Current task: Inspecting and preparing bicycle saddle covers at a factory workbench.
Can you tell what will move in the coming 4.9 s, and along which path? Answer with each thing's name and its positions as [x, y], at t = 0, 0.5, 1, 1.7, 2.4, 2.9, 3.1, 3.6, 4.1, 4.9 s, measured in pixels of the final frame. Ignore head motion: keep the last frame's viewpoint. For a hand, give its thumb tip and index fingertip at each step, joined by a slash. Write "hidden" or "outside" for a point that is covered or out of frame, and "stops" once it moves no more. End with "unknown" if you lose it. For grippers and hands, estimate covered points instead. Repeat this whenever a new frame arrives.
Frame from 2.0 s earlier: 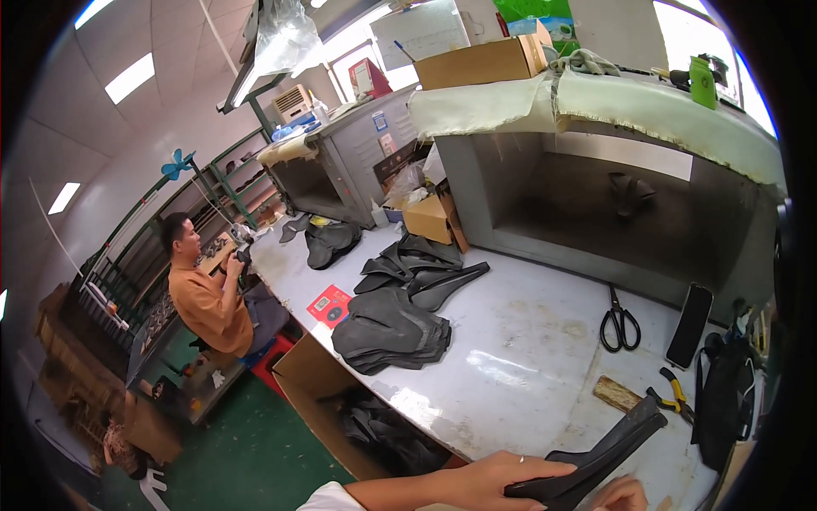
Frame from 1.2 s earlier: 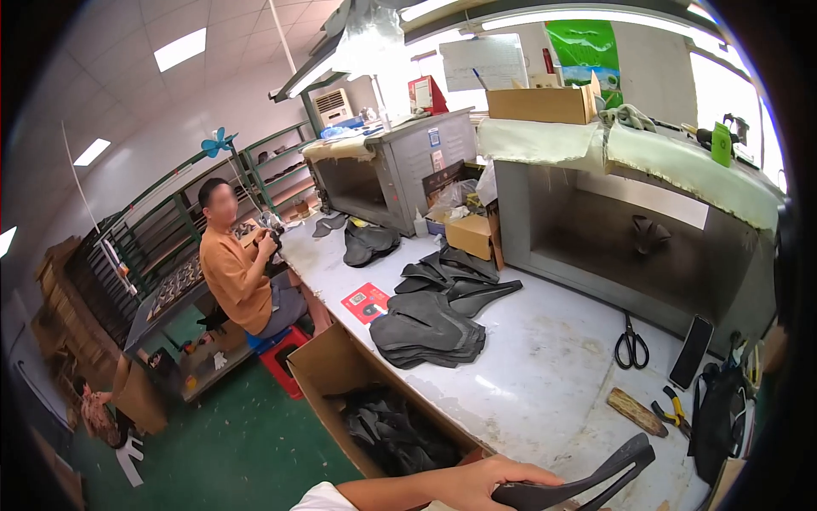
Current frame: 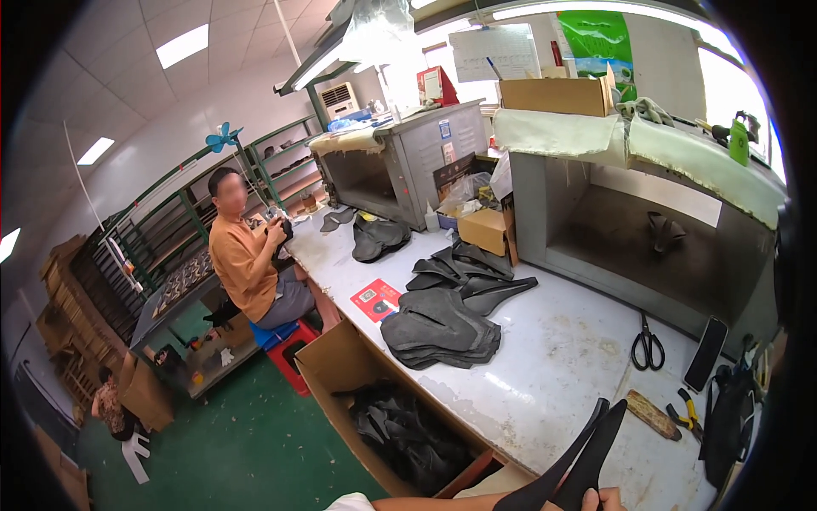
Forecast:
black split saddle piece: [577, 470] [553, 483] [551, 493] [590, 490] [647, 423] [560, 446] [576, 471] [571, 484] [570, 475] [566, 471]
left hand: [581, 505]/[588, 483] outside/[585, 489] outside outside/[607, 470] unknown
right hand: [592, 492]/[591, 500] [598, 491]/[588, 499] [592, 500]/[577, 509] [623, 485]/[616, 481] [611, 472]/[586, 496] [586, 495]/outside [615, 501]/[602, 510] [606, 468]/[608, 478] [623, 460]/[613, 474] [591, 496]/[574, 507]

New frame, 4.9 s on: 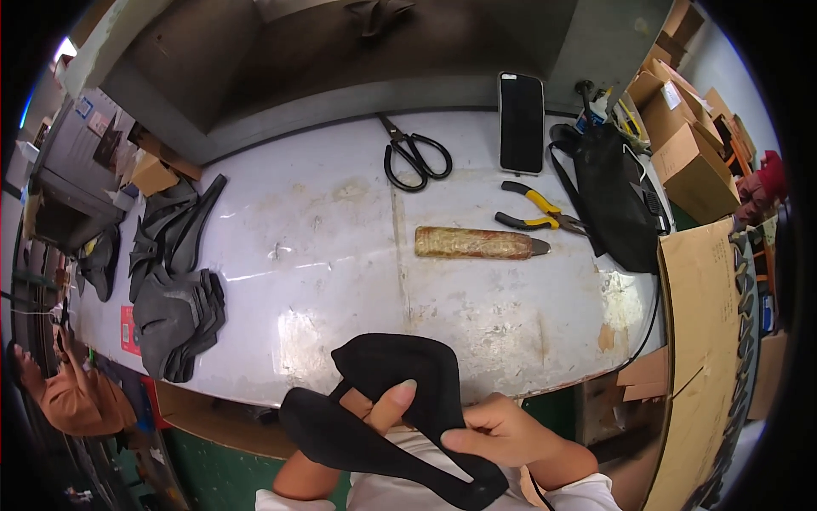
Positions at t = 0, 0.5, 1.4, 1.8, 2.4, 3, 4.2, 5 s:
black split saddle piece: [389, 419] [404, 392] [314, 347] [354, 439] [437, 447] [443, 439] [298, 23] hidden
black split saddle piece: [378, 17] [378, 17] [378, 17] [378, 17] [378, 17] [378, 17] [378, 17] [399, 333]
left hand: [403, 383]/[417, 378] [397, 476]/[441, 430] [379, 403]/[368, 352] [408, 411]/[403, 369] [432, 380]/[427, 397] [434, 375]/[441, 379] [371, 51]/[357, 38] [328, 242]/[315, 214]
right hand: [456, 421]/[448, 436] [464, 426]/[450, 429] [442, 411]/[477, 391] [486, 374]/[503, 338] [455, 388]/[469, 349] [457, 377]/[467, 402] [505, 367]/[508, 386] [525, 354]/[513, 371]

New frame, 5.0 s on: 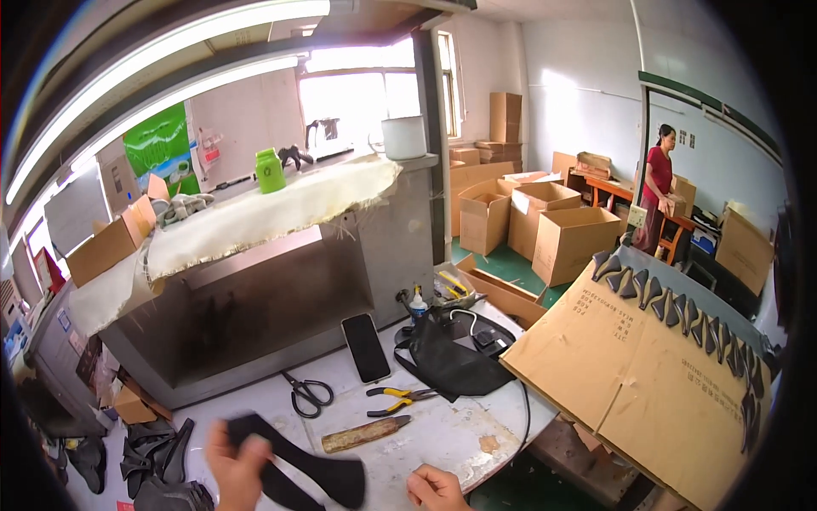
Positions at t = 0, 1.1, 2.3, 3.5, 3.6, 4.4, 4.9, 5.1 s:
black split saddle piece: [291, 465] hidden hidden hidden hidden outside outside outside
left hand: [260, 439]/[253, 430] outside outside outside/[301, 502] outside/[310, 507] outside outside outside
right hand: [407, 479]/[408, 492] outside outside outside outside outside outside outside

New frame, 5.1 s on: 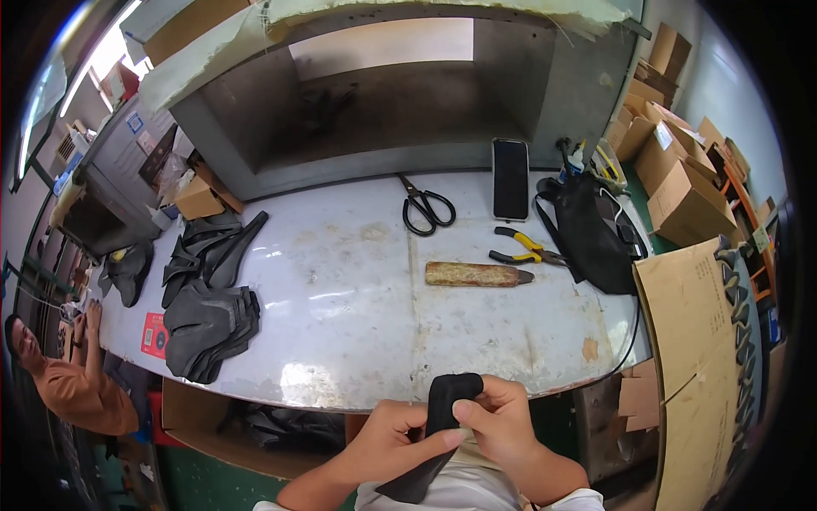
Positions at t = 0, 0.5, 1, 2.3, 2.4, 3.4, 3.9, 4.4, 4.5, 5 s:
black split saddle piece: [434, 434] [412, 397] [433, 363] [385, 425] [385, 428] [402, 410] [411, 403] [438, 388] [422, 389] [474, 387]
left hand: [455, 433]/[442, 442] [425, 375]/[411, 371] [460, 415]/[459, 405] [425, 432]/[413, 411] [428, 440]/[418, 413] [425, 393]/[437, 393] [422, 384]/[426, 374] [404, 378]/[402, 382] [405, 374]/[401, 378] [450, 392]/[435, 396]
right hand: [452, 415]/[444, 391] [448, 411]/[432, 376] [464, 386]/[447, 350] [451, 395]/[459, 410] [452, 394]/[459, 411] [457, 385]/[464, 406] [470, 383]/[470, 403] [506, 363]/[512, 363] [501, 379]/[509, 363] [458, 415]/[476, 368]

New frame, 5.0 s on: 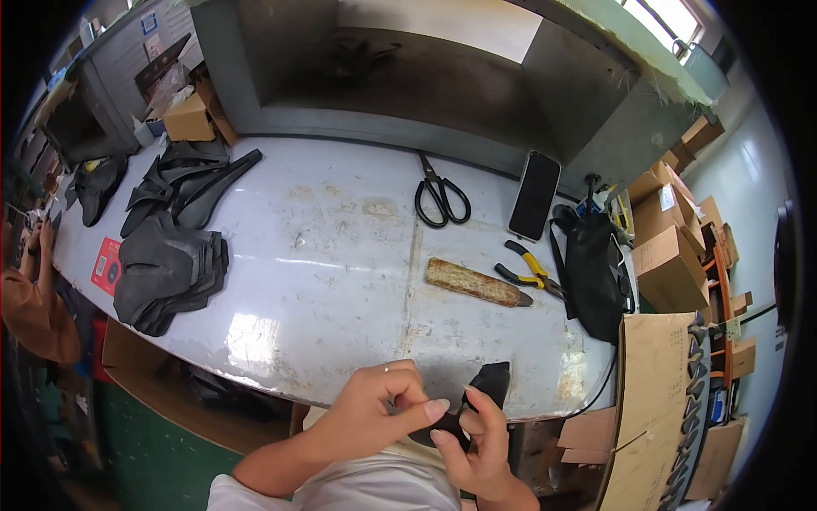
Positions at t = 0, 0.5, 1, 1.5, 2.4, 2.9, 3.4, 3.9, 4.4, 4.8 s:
black split saddle piece: [462, 409] [455, 410] [444, 428] [441, 424] [441, 409] [472, 407] [369, 315] hidden hidden hidden
left hand: [439, 412]/[420, 412] [422, 401]/[412, 408] [428, 409]/[418, 421] [429, 407]/[415, 419] [436, 415]/[433, 406] [407, 394]/[426, 416] [329, 376]/[385, 400] [366, 382]/[383, 412] [373, 389]/[392, 402] [381, 348]/[404, 368]
right hand: [434, 431]/[466, 389] [439, 427]/[450, 391] [453, 421]/[472, 368] [457, 413]/[469, 355] [474, 381]/[480, 344] [581, 368]/[540, 385] [396, 453]/[404, 410] outside/[437, 510] [569, 456]/[577, 443] outside

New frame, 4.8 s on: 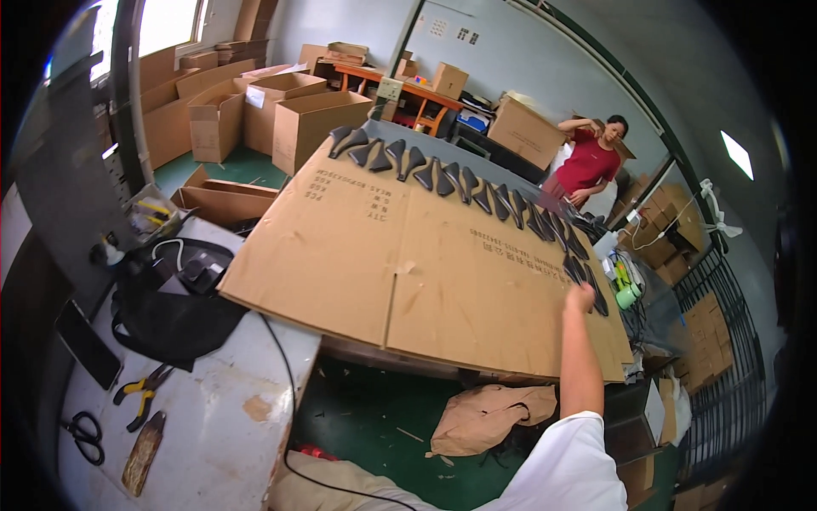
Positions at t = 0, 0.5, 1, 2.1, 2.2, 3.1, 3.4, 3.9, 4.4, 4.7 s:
black split saddle shell: [576, 270] [603, 266] [394, 319] outside stops
right hand: [582, 286]/[585, 285] [603, 281]/[595, 291] [453, 325]/[457, 343] [199, 475]/[167, 439] [197, 472]/[164, 438] [135, 483]/[110, 462] [130, 487]/[118, 462] unknown

